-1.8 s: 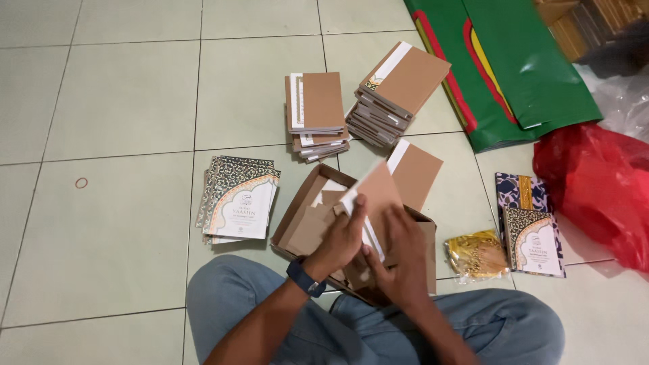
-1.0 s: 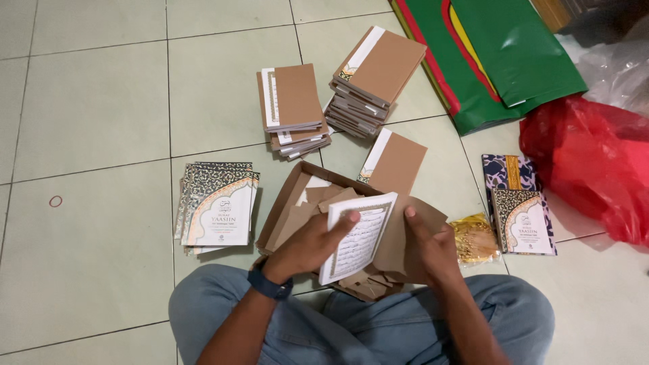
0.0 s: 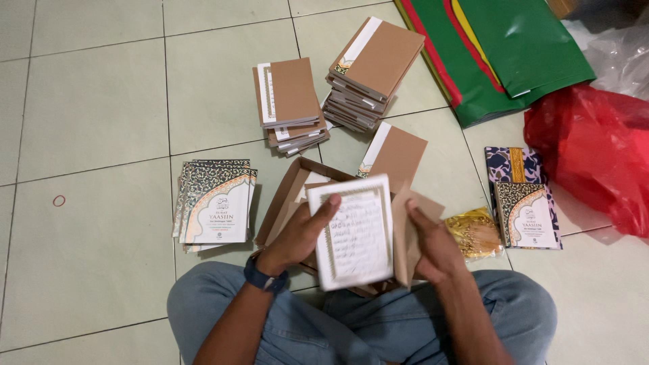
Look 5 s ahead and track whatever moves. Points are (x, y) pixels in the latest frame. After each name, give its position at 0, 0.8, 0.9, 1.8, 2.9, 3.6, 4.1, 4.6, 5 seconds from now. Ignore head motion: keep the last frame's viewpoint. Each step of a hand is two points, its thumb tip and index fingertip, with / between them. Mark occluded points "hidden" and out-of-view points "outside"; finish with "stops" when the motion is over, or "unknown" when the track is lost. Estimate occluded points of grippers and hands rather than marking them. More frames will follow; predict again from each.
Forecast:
Yaasiin booklet with patterned cover: (353, 232) (335, 206) (335, 204) (361, 228) (346, 227) (341, 223) (317, 194) (325, 209) (346, 195)
brown paper cover sheet: (416, 231) (408, 201) (408, 201) (364, 201) hidden hidden hidden hidden hidden
brown paper cover sheet: hidden hidden hidden hidden (396, 235) (402, 231) (409, 215) (382, 227) (360, 243)
left hand: (338, 199)/(360, 224) (312, 181)/(335, 191) (313, 181)/(337, 186) (339, 215)/(352, 223) (321, 194)/(343, 222) (332, 190)/(336, 210) (262, 173)/(288, 178) (275, 167)/(286, 188) (301, 189)/(318, 183)
right hand: (407, 210)/(399, 211) (399, 210)/(399, 216) (397, 209)/(398, 214) (385, 236)/(377, 225) (388, 223)/(384, 232) (402, 218)/(396, 217) (419, 206)/(411, 209) (376, 232)/(400, 201) (376, 220)/(386, 208)

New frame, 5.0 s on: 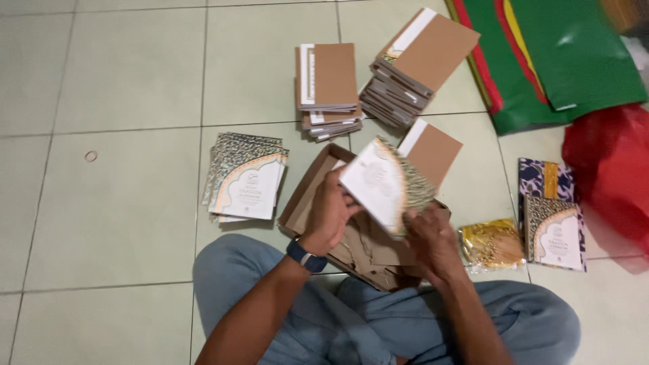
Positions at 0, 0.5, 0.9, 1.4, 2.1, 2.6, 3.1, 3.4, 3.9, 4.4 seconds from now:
Yaasiin booklet with patterned cover: (387, 187) (315, 168) (237, 167) (245, 170) (242, 166) (237, 161) (214, 151) (202, 148) (205, 144) (205, 144)
Yaasiin booklet with patterned cover: (431, 153) (431, 153) (431, 153) (431, 153) (431, 153) (431, 153) (426, 157) (426, 158) (471, 164) (400, 200)
stack of patterned Yaasiin booklets: (246, 178) (246, 178) (246, 178) (254, 184) (248, 183) (244, 180) (222, 172) (211, 169) stops
left hand: (340, 174)/(355, 171) (291, 170)/(291, 156) (218, 197)/(207, 186) (250, 199)/(264, 163) (293, 211)/(289, 182) (284, 203)/(284, 180) (267, 189)/(266, 171) (252, 185)/(250, 166) (309, 184)/(306, 175) (386, 186)/(383, 188)
right hand: (409, 217)/(419, 206) (421, 218)/(419, 206) (402, 223)/(401, 211) (439, 179)/(470, 176) (434, 201)/(454, 192) (432, 204)/(453, 192) (440, 189)/(452, 190) (427, 184)/(448, 194) (481, 184)/(490, 178) (415, 219)/(449, 189)

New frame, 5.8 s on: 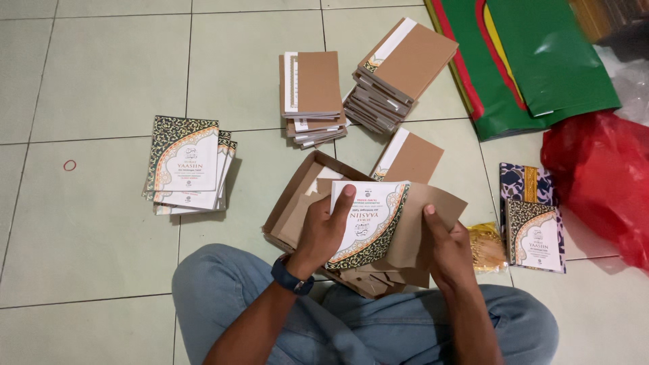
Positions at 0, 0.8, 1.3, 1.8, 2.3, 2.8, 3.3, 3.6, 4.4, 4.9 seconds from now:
Yaasiin booklet with patterned cover: (365, 224) (364, 217) (342, 201) (360, 224) (384, 222) (379, 232) (368, 228) (370, 222) (348, 203) (357, 206)
brown paper cover sheet: (425, 227) (431, 225) (426, 219) (391, 211) (377, 269) hidden hidden hidden hidden hidden
brown paper cover sheet: hidden hidden hidden hidden (396, 221) (403, 236) (429, 233) (431, 228) (398, 234) (378, 259)
left hand: (356, 188)/(351, 230) (335, 188)/(358, 219) (281, 181)/(324, 177) (328, 198)/(345, 205) (340, 186)/(373, 199) (364, 206)/(382, 215) (374, 212)/(367, 204) (367, 210)/(363, 203) (334, 181)/(328, 175) (345, 206)/(298, 196)
right hand: (430, 213)/(423, 217) (432, 206)/(422, 208) (435, 210)/(430, 217) (383, 235)/(371, 219) (400, 222)/(413, 200) (383, 225)/(401, 197) (429, 209)/(420, 219) (433, 206)/(423, 214) (384, 228)/(403, 208) (380, 225)/(380, 209)

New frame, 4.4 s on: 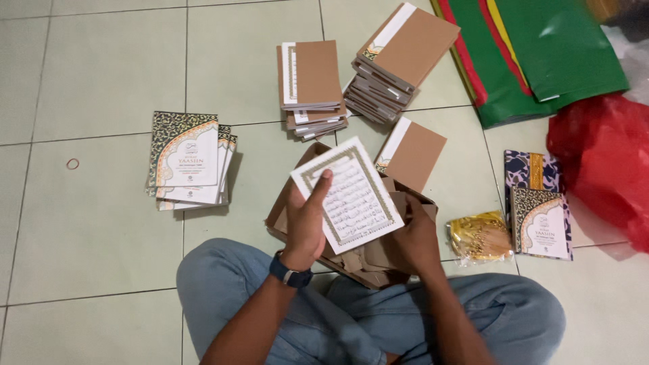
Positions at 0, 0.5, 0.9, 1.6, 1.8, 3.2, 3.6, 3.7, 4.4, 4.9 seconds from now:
Yaasiin booklet with patterned cover: (347, 196) (357, 198) (312, 168) (273, 166) (278, 167) (266, 185) stops
Yaasiin booklet with patterned cover: (411, 152) (411, 152) (411, 152) (411, 152) (411, 152) (411, 152) (407, 152) (411, 150) (372, 206) (379, 211)
shallow cardboard box of paper scraps: (350, 215) (350, 215) (350, 215) (350, 215) (352, 220) (375, 226) (372, 225) (373, 223) (369, 234) (369, 234)
brown paper cover sheet: (399, 225) (378, 250) (378, 250) (378, 250) (378, 250) (378, 250) (378, 250) (378, 250) hidden hidden
left hand: (332, 173)/(326, 168) (345, 199)/(297, 190) (292, 180)/(276, 157) (273, 182)/(257, 151) (275, 183)/(260, 155) (321, 211)/(303, 191) (307, 225)/(302, 192) (310, 224)/(302, 193) (340, 200)/(358, 217) (381, 222)/(377, 238)
right hand: (385, 220)/(404, 199) (381, 217)/(381, 201) (344, 250)/(337, 230) (338, 265)/(339, 246) (328, 291)/(330, 272) (365, 244)/(366, 239) (402, 179)/(436, 185) (407, 180)/(432, 185) (401, 225)/(401, 211) (402, 238)/(411, 265)

